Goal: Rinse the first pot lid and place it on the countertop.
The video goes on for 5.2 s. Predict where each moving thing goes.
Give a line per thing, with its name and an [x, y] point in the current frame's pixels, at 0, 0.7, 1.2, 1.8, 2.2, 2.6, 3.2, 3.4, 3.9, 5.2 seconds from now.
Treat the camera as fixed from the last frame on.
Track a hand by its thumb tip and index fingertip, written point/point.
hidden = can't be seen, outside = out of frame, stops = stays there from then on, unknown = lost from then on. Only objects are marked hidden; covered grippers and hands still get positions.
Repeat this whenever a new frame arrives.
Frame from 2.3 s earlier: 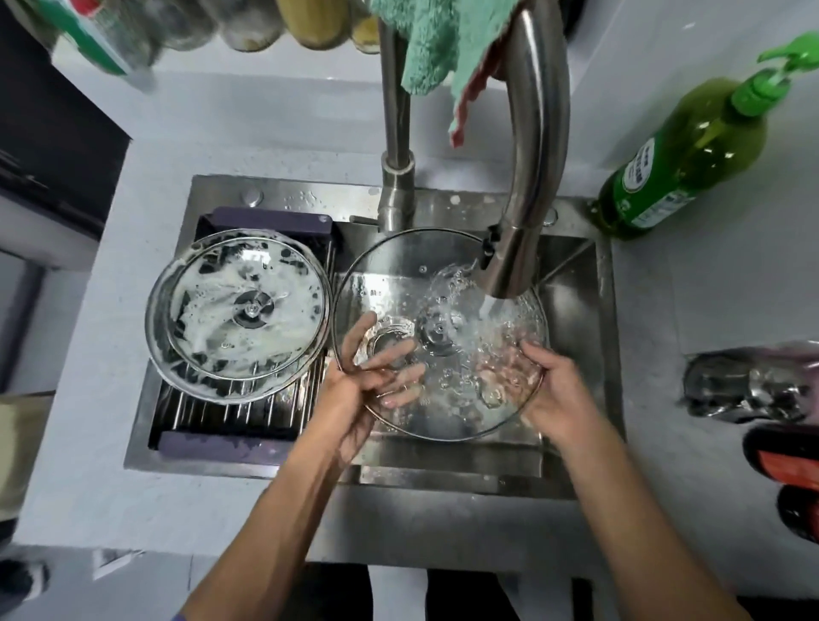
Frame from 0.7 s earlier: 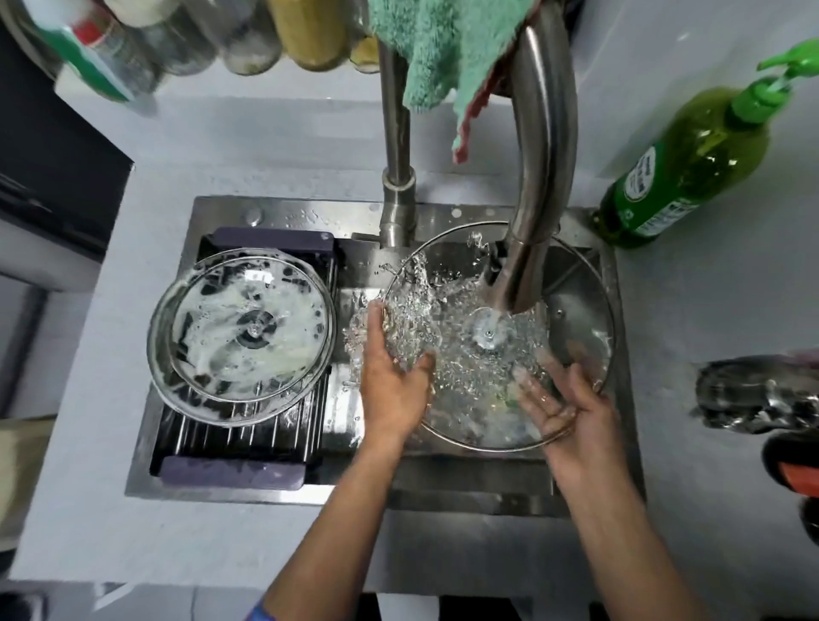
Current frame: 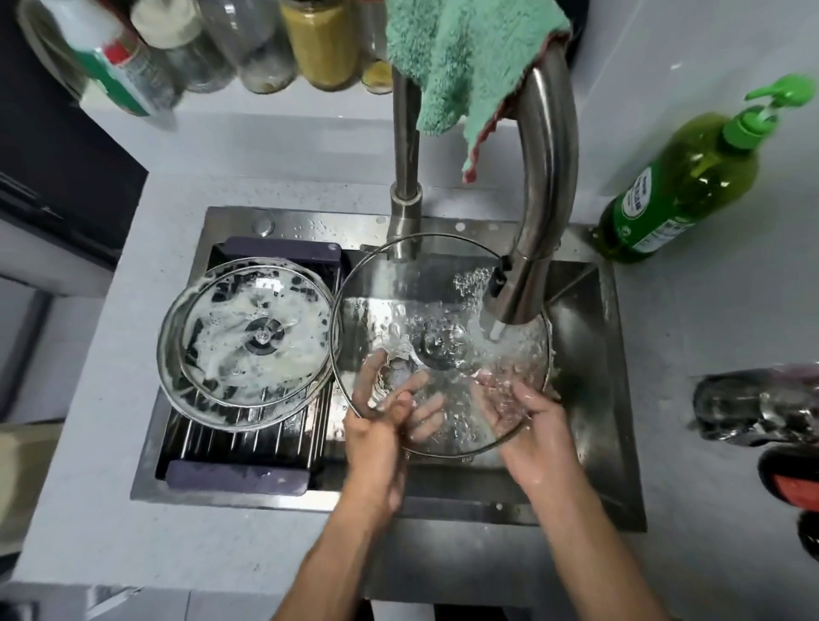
large glass pot lid with knob: [442, 344] [474, 370] [494, 351] [469, 359] [457, 373] [458, 383] [481, 349] [515, 336] [450, 336] [486, 362]
left hand: [415, 398]/[398, 348] [431, 358]/[402, 315] [502, 359]/[485, 308] [438, 435]/[425, 348] [429, 445]/[413, 356] [399, 429]/[412, 357] [416, 363]/[411, 350] [431, 343]/[422, 341] [404, 388]/[396, 342] [465, 359]/[471, 346]
right hand: [506, 378]/[500, 362] [547, 379]/[531, 364] [556, 382]/[546, 362] [537, 367]/[575, 338] [470, 340]/[483, 305] [517, 337]/[530, 319] [550, 346]/[533, 330] [582, 363]/[570, 334] [525, 368]/[499, 354] [514, 363]/[526, 364]

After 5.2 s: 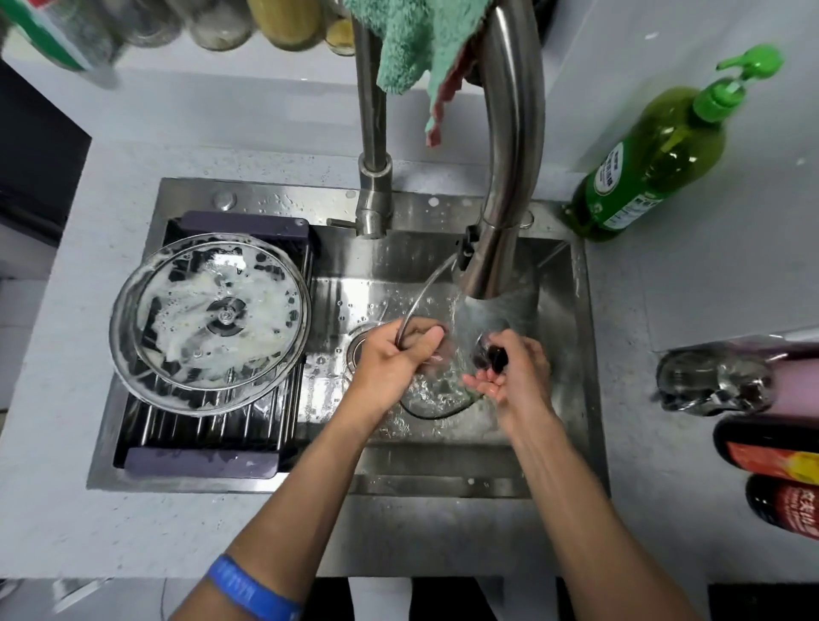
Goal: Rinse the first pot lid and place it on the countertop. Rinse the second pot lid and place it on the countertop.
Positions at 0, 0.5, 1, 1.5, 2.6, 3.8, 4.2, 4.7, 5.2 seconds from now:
large glass pot lid with knob: [458, 339] [443, 368] [468, 331] [396, 327] [487, 427] [649, 493] [684, 505] stops
small glass pot lid with black knob: [221, 314] [221, 314] [221, 314] [221, 314] [221, 314] [221, 314] [221, 314] [235, 313] [397, 343]
left hand: [436, 337]/[443, 323] [416, 424]/[475, 407] [397, 364]/[385, 339] [366, 389]/[360, 330] [440, 471]/[450, 472] [592, 545]/[592, 520] [435, 453]/[436, 431] [212, 368]/[202, 359] [341, 380]/[339, 366]
right hand: [486, 341]/[498, 342] [526, 336]/[504, 346] [543, 354]/[548, 315] [456, 358]/[450, 355] [583, 426]/[571, 420] [765, 607]/[788, 599] [519, 473]/[532, 434] [334, 371]/[328, 365] [463, 318]/[454, 333]

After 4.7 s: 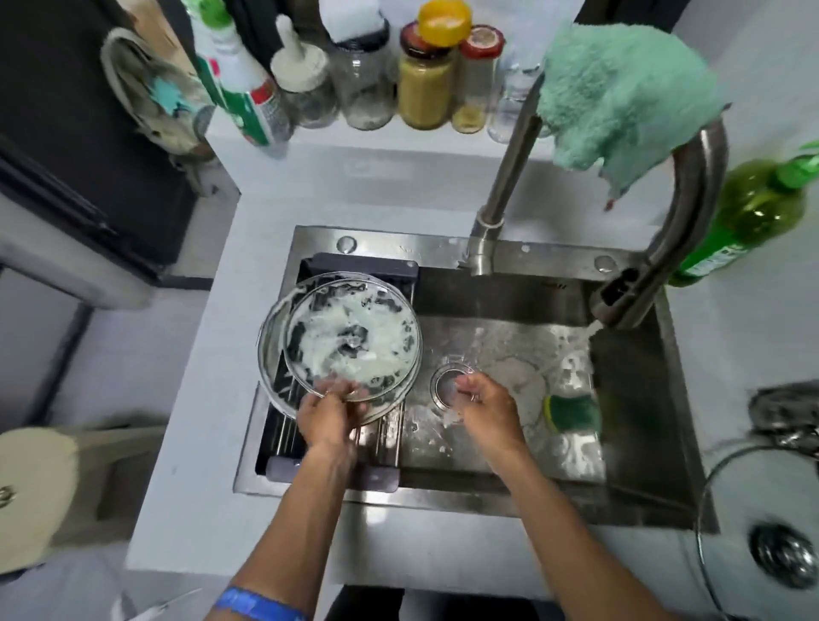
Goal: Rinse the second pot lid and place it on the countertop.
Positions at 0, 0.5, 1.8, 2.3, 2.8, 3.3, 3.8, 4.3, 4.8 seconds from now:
small glass pot lid with black knob: [352, 339] [497, 372] [518, 356] [528, 370] [565, 372] [556, 371] [539, 366] [555, 371] [524, 366]
left hand: [350, 384]/[341, 376] [465, 399]/[464, 386] [483, 396]/[487, 385] [515, 425]/[533, 428] [470, 410]/[478, 409] [471, 405]/[483, 401] [545, 387]/[550, 361] [532, 406]/[501, 334] [502, 360]/[499, 335]
right hand: [454, 392]/[452, 385] [570, 348]/[558, 362] [596, 375]/[567, 370] [555, 365]/[552, 370] [557, 355]/[569, 357] [550, 360]/[567, 352] [563, 374]/[567, 371] [601, 371]/[595, 349] [517, 360]/[527, 321]

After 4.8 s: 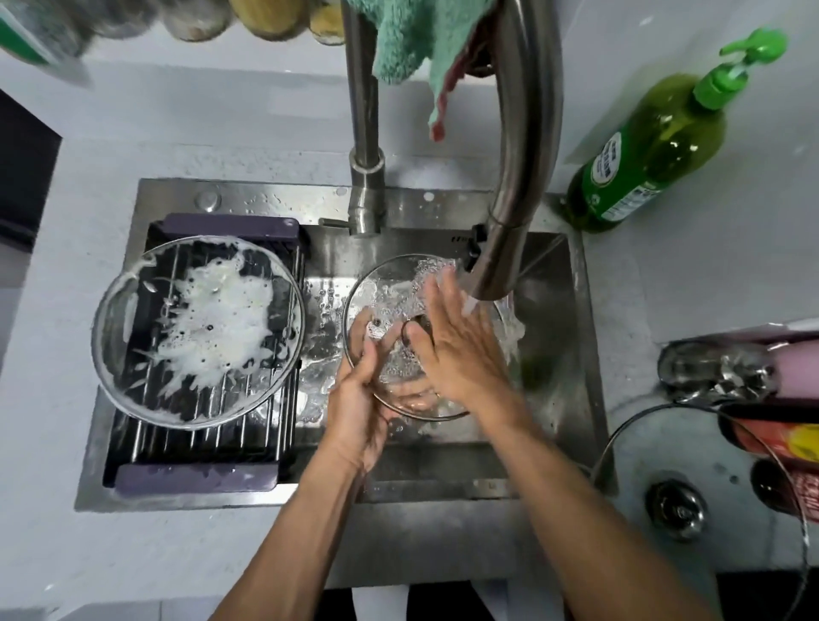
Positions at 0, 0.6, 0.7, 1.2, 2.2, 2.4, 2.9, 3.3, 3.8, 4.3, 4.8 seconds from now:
small glass pot lid with black knob: [424, 337] [432, 348] [420, 342] [441, 309] [470, 318] [440, 316] [447, 354] [476, 337] [475, 334] [440, 344] [455, 315]
left hand: [378, 340]/[379, 308] [437, 341]/[416, 294] [477, 332]/[469, 291] [407, 340]/[400, 297] [412, 311]/[402, 312] [411, 343]/[396, 320] [426, 401]/[420, 387] [381, 360]/[396, 372] [388, 364]/[403, 366] [424, 396]/[455, 370] [405, 346]/[390, 304]
right hand: [397, 338]/[413, 289] [470, 344]/[469, 332] [469, 345]/[463, 334] [474, 330]/[467, 314] [494, 350]/[502, 311] [471, 353]/[463, 331] [467, 336]/[453, 341] [459, 337]/[480, 325] [457, 339]/[476, 330] [513, 298]/[483, 311] [510, 336]/[522, 296]

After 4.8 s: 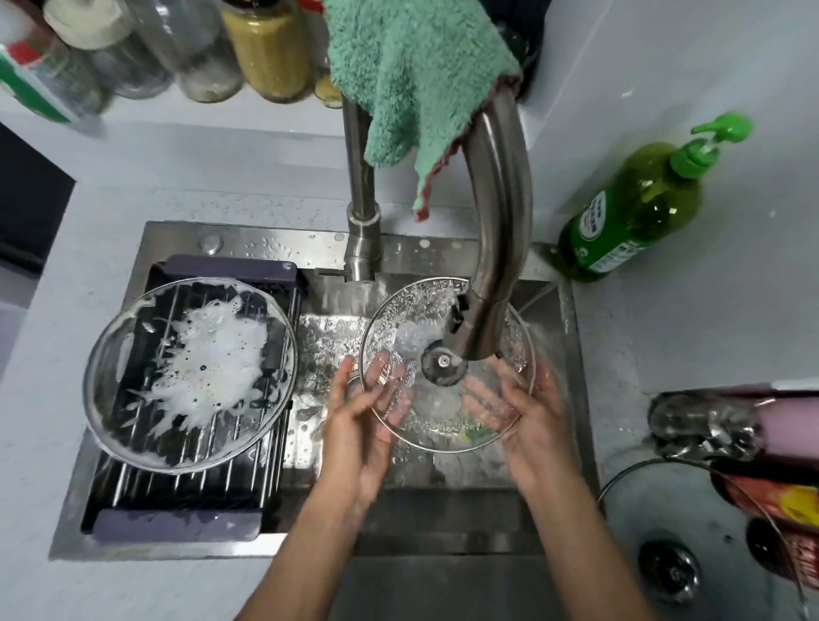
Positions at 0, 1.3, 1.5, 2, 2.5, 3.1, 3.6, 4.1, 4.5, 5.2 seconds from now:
small glass pot lid with black knob: [445, 364] [413, 374] [423, 372] [405, 368] [420, 399] [455, 388] [416, 374] [419, 390] [408, 361] [396, 348]
left hand: [395, 395]/[381, 350] [377, 434]/[386, 346] [391, 408]/[398, 363] [391, 418]/[386, 366] [400, 427]/[400, 417] [488, 366]/[474, 309] [388, 430]/[386, 364] [395, 457]/[392, 366] [407, 419]/[398, 367] [371, 381]/[356, 340]
right hand: [499, 387]/[510, 348] [421, 358]/[458, 310] [466, 359]/[478, 346] [443, 367]/[431, 362] [454, 384]/[444, 374] [484, 416]/[486, 384] [467, 383]/[480, 369] [392, 391]/[398, 345] [451, 386]/[450, 381] [451, 367]/[445, 356]

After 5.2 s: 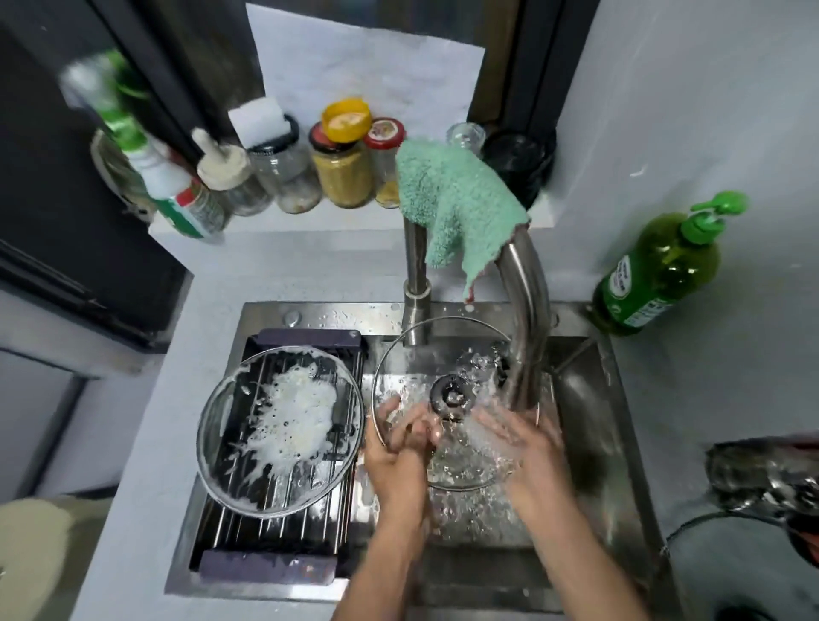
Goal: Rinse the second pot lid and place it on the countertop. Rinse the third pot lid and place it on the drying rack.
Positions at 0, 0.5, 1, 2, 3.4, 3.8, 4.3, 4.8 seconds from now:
small glass pot lid with black knob: [452, 401] [496, 414] [483, 410] [506, 431] outside outside stops
soapy glass lid without knob: [280, 430] [280, 430] [280, 430] [280, 430] [280, 430] [280, 430] [283, 425] [338, 427]
left hand: [431, 430]/[417, 395] [437, 411]/[430, 412] [466, 458]/[450, 425] [435, 452]/[456, 462] [674, 613]/[678, 582] [532, 522]/[548, 507] [302, 488]/[305, 489] [319, 529]/[301, 500]
right hand: [500, 417]/[494, 408] [538, 436]/[545, 420] [572, 431]/[530, 428] [480, 439]/[500, 430] outside [655, 553]/[672, 548] [484, 453]/[478, 450] [485, 436]/[476, 443]

